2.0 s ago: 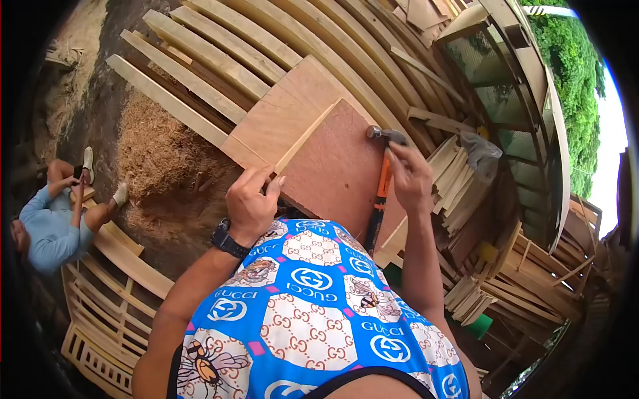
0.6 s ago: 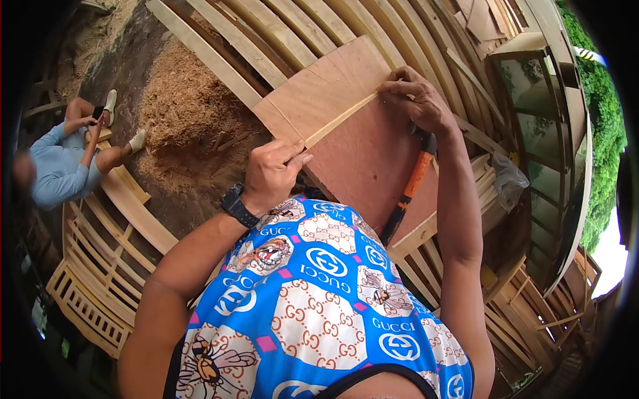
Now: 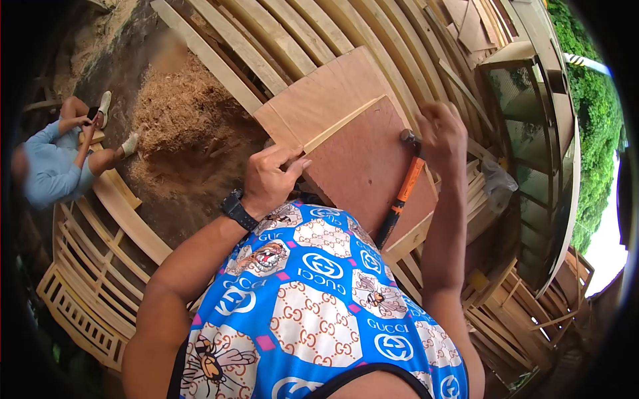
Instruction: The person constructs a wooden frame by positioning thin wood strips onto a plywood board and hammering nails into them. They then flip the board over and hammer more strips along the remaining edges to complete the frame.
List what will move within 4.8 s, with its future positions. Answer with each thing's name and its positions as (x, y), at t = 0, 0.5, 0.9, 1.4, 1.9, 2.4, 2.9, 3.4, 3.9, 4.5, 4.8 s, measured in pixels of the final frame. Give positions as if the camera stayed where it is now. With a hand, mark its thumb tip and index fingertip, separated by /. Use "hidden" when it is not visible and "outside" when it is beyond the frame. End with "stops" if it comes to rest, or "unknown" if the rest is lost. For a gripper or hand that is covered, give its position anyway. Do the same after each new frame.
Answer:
orange and black claw hammer: (407, 187) (415, 181) (423, 184) (377, 156) (380, 153) (393, 149) (402, 204) (388, 213) stops
thin wood strip: (342, 124) (350, 118) (345, 120) (353, 121) (351, 121) (360, 116) (370, 108) (346, 123) (347, 137) stops
left hand: (304, 162)/(299, 150) (316, 155)/(310, 144) (318, 161)/(313, 146) (338, 148)/(333, 133) (341, 146)/(337, 130) (339, 148)/(333, 132) (350, 121)/(345, 111) (311, 168)/(306, 154) (314, 180)/(310, 164) (310, 184)/(308, 164) (309, 182)/(307, 162)
right hand: (411, 119)/(418, 111) (417, 175)/(422, 169) (419, 163)/(435, 143) (363, 128)/(361, 121) (366, 130)/(365, 121) (383, 139)/(379, 126) (387, 198)/(397, 193) (403, 142)/(405, 138) (394, 97)/(385, 97) (404, 112)/(384, 108) (398, 112)/(384, 108)

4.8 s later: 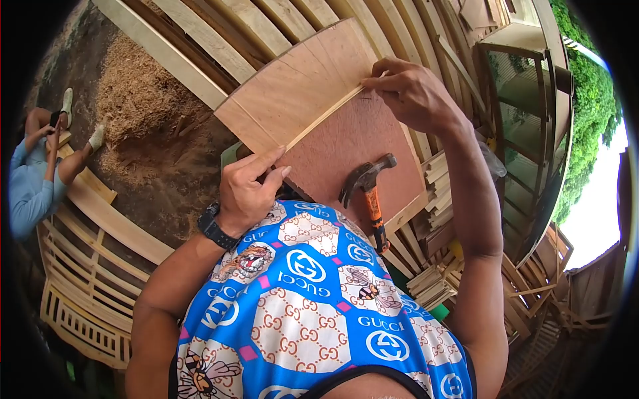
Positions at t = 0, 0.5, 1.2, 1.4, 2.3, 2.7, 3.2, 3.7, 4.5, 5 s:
orange and black claw hammer: (372, 202) (372, 202) (372, 202) (372, 202) (370, 202) (422, 180) (417, 167) (372, 125) (381, 150) (365, 178)
thin wood strip: (323, 118) (321, 117) (315, 120) (317, 119) (346, 89) (339, 80) (324, 70) hidden hidden hidden
left hand: (284, 169)/(281, 147) (281, 170)/(278, 147) (279, 169)/(273, 147) (282, 169)/(279, 145) (337, 102)/(330, 93) (335, 93)/(328, 81) (314, 80)/(300, 80) (304, 72)/(288, 77) (298, 70)/(285, 67) (453, 137)/(455, 131)
right hand: (382, 88)/(366, 83) (383, 89)/(365, 83) (386, 87)/(364, 84) (385, 90)/(366, 82) (365, 214)/(373, 204) (387, 192)/(402, 151) (380, 171)/(405, 138) (355, 142)/(367, 110) (357, 153)/(376, 122) (340, 179)/(369, 151)

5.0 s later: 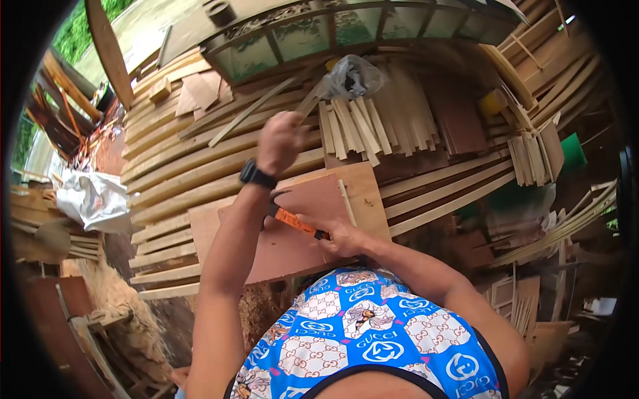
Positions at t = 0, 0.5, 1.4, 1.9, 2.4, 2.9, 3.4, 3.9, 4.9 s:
orange and black claw hammer: (310, 229) (305, 233) (302, 238) (342, 204) (356, 227) (324, 249) (328, 249) (323, 254) (313, 261)
bunch of small nails: hidden hidden hidden (292, 243) (282, 254) stops
left hand: (303, 128)/(299, 123) (332, 87)/(332, 83) (280, 148)/(275, 157) (280, 218)/(277, 219) (258, 244)/(258, 244) (248, 250)/(248, 247) (245, 255)/(244, 249) (251, 247)/(251, 244) (265, 243)/(263, 242)
right hand: (315, 243)/(298, 213) (309, 245)/(290, 217) (305, 249)/(295, 212) (321, 218)/(323, 182) (353, 237)/(353, 198) (328, 258)/(320, 219) (331, 260)/(324, 221) (330, 263)/(317, 224) (332, 265)/(302, 245)

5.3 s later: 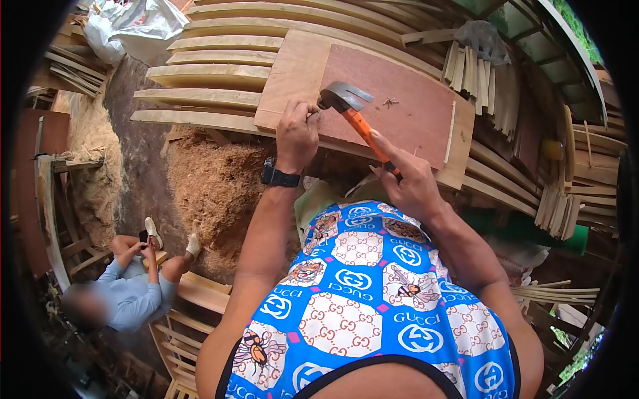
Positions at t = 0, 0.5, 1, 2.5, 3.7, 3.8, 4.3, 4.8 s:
orange and black claw hammer: (378, 150) (384, 160) (384, 159) (416, 143) (486, 157) (492, 155) (483, 143) (501, 146)
left hand: (315, 113)/(315, 112) (320, 132)/(305, 121) (313, 128)/(309, 123) (306, 123)/(297, 120) (378, 122)/(373, 119) (372, 122)/(368, 119) (371, 107)/(367, 105) (394, 117)/(394, 114)
right hand: (385, 171)/(374, 131) (392, 180)/(390, 140) (388, 181)/(389, 143) (408, 157)/(415, 120) (454, 166)/(457, 135) (461, 159)/(469, 134) (465, 132)/(474, 123) (423, 120)/(420, 115)

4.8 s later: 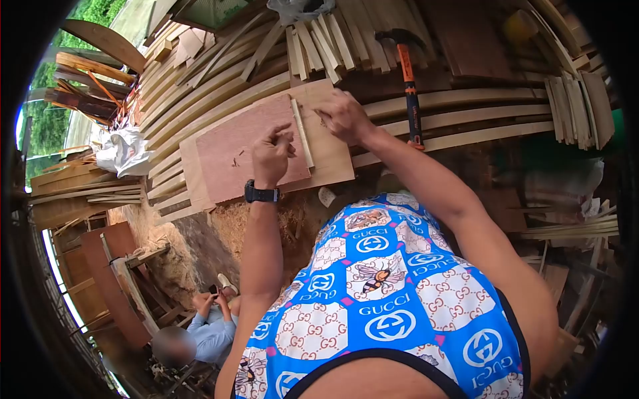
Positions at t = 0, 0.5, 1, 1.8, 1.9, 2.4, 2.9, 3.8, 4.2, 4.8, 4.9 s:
orange and black claw hammer: (410, 88) (410, 88) (410, 88) (410, 88) (395, 83) (397, 94) (349, 130) (344, 125) (363, 159) (359, 198) (362, 198)
thin wood strip: (303, 133) (293, 136) (283, 140) (287, 134) (285, 131) (293, 120) (308, 109) (310, 110) (310, 122) (314, 128) (317, 127)
left hand: (289, 134)/(291, 129) (294, 194)/(298, 188) (299, 166)/(283, 175) (301, 158)/(287, 168) (298, 146)/(284, 157) (302, 116)/(290, 123) (308, 114)/(296, 121) (302, 116)/(291, 123) (305, 115)/(290, 123) (307, 112)/(294, 119) (307, 112)/(294, 118)
right hand: (321, 114)/(316, 112) (292, 101)/(288, 99) (284, 103)/(279, 102) (345, 79)/(342, 63) (389, 70)/(399, 50) (389, 83)/(394, 67) (338, 128)/(344, 100) (326, 122)/(335, 95) (349, 156)/(353, 131) (346, 192)/(356, 162) (347, 192)/(359, 163)

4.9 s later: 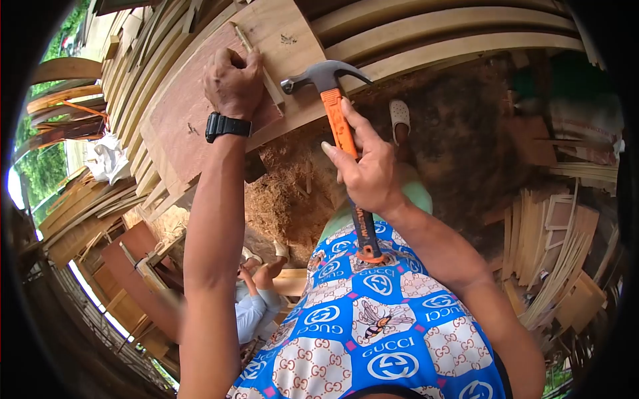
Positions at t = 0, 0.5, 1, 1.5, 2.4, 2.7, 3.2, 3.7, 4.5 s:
orange and black claw hammer: (348, 158) (345, 162) (343, 164) (361, 152) (289, 95) (286, 94) (278, 102) (305, 99) (303, 101)
thin wood strip: (259, 65) (259, 68) (259, 65) (258, 70) (247, 79) (241, 86) (231, 98) (235, 126) (231, 136)
left hand: (256, 52)/(240, 65) (256, 50)/(239, 65) (257, 50)/(240, 64) (252, 54)/(239, 66) (242, 72)/(230, 82) (234, 81)/(221, 91) (225, 92)/(214, 101) (208, 68)/(186, 69) (202, 73)/(193, 69)
right hand: (329, 149)/(340, 103) (330, 155)/(343, 110) (328, 158)/(344, 111) (346, 148)/(358, 95) (266, 77)/(279, 46) (261, 84)/(269, 46) (255, 90)/(257, 49) (282, 88)/(283, 51) (276, 94)/(274, 54)

